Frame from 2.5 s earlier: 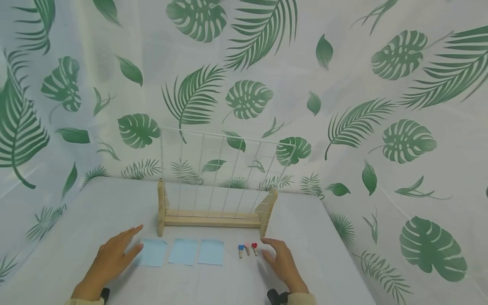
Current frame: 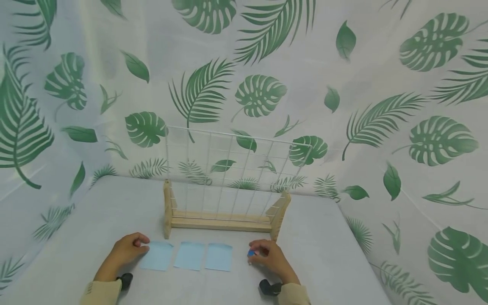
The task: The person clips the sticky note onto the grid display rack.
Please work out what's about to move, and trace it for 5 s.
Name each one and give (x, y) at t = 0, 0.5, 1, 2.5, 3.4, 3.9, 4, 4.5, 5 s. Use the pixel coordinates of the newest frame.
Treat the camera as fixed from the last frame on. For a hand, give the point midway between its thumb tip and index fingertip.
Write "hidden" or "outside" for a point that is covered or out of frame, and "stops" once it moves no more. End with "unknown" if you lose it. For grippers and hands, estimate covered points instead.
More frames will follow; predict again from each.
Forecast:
light blue sticky note: (157, 256) (158, 256) hidden (157, 243) (163, 229) (166, 225) (167, 224) (174, 218) (174, 211)
blue heart clothespin: (251, 255) (252, 254) (251, 250) (260, 227) (258, 217) (257, 212) (256, 210) (253, 207) (251, 203)
right hand: (258, 254) (260, 252) (259, 246) (266, 227) (264, 217) (263, 211) (263, 210) (259, 206) (259, 202)

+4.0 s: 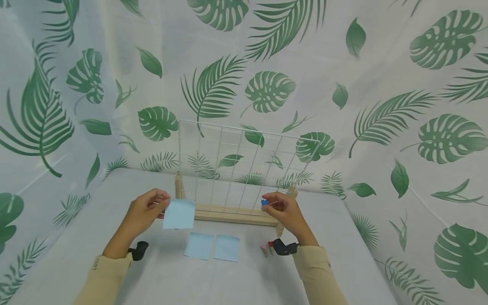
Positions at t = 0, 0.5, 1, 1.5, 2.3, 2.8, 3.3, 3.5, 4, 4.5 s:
light blue sticky note: (179, 214) (185, 209) (186, 203) (189, 195) (197, 189) (198, 185) (202, 181) (204, 180) (206, 173) (207, 168)
blue heart clothespin: (264, 204) (261, 201) (259, 197) (255, 194) (251, 188) (247, 184) (242, 180) (241, 179) (236, 174) (233, 171)
left hand: (179, 200) (184, 195) (184, 188) (187, 180) (195, 175) (196, 171) (200, 165) (202, 164) (204, 158) (203, 153)
right hand: (270, 204) (267, 200) (267, 196) (263, 193) (258, 186) (254, 183) (252, 177) (249, 177) (245, 172) (242, 168)

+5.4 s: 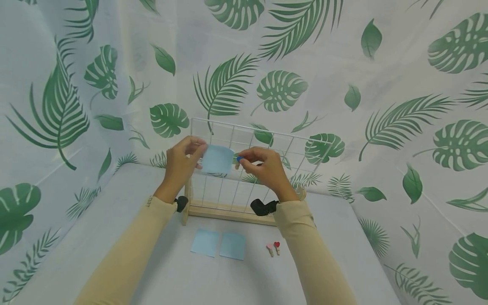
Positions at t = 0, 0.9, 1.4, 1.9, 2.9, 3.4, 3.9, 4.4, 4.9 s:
blue heart clothespin: (239, 161) (234, 151) (232, 142) (226, 139) (222, 136) stops
left hand: (215, 145) (215, 141) (216, 140) (216, 139) (216, 139) (214, 141) (214, 143) (214, 153) (216, 163)
right hand: (248, 159) (245, 150) (243, 142) (237, 137) (237, 137) (237, 139) (238, 148) (240, 157) (243, 163)

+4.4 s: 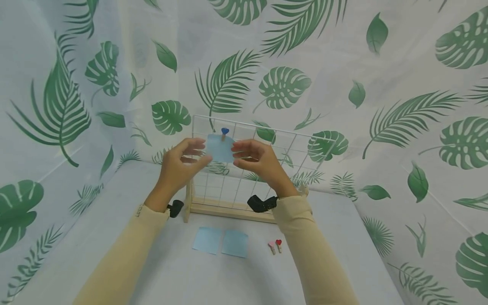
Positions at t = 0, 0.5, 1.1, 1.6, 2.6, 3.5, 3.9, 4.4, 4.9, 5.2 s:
left hand: (216, 150) (218, 161) (216, 168) (216, 172) (218, 182) (217, 195) (217, 199) (216, 204) (215, 208) (216, 210)
right hand: (242, 154) (245, 161) (252, 168) (256, 175) (263, 189) (270, 197) (272, 201) (274, 206) (276, 210) (277, 212)

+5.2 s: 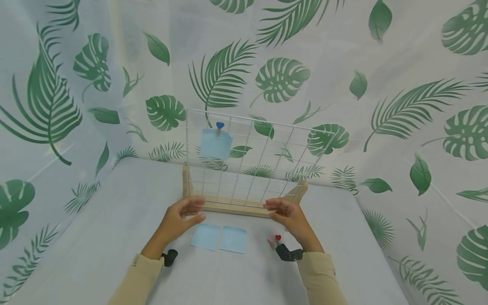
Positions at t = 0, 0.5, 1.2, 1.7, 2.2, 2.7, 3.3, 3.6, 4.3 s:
left hand: (214, 207) (214, 211) (216, 213) (216, 214) (216, 215) (214, 216) (212, 219) (212, 220) (209, 225)
right hand: (275, 208) (276, 213) (279, 220) (279, 224) (280, 226) (280, 232) (279, 236) (279, 238) (279, 240)

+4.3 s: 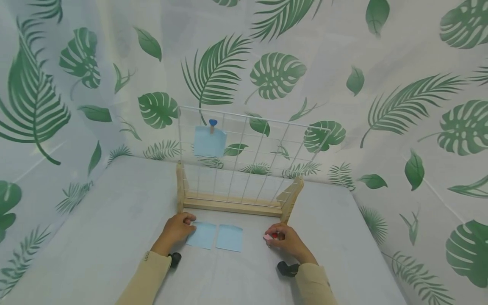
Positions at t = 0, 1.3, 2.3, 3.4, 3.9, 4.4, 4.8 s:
light blue sticky note: (201, 235) (201, 235) (203, 230) (209, 223) (211, 221) (215, 218) (217, 215)
pink heart clothespin: (268, 239) (269, 239) (276, 231) (281, 219) (283, 217) (283, 211) (283, 207)
left hand: (204, 223) (201, 224) (204, 219) (209, 212) (211, 209) (214, 205) (217, 201)
right hand: (275, 238) (276, 235) (283, 227) (287, 218) (288, 215) (289, 210) (289, 206)

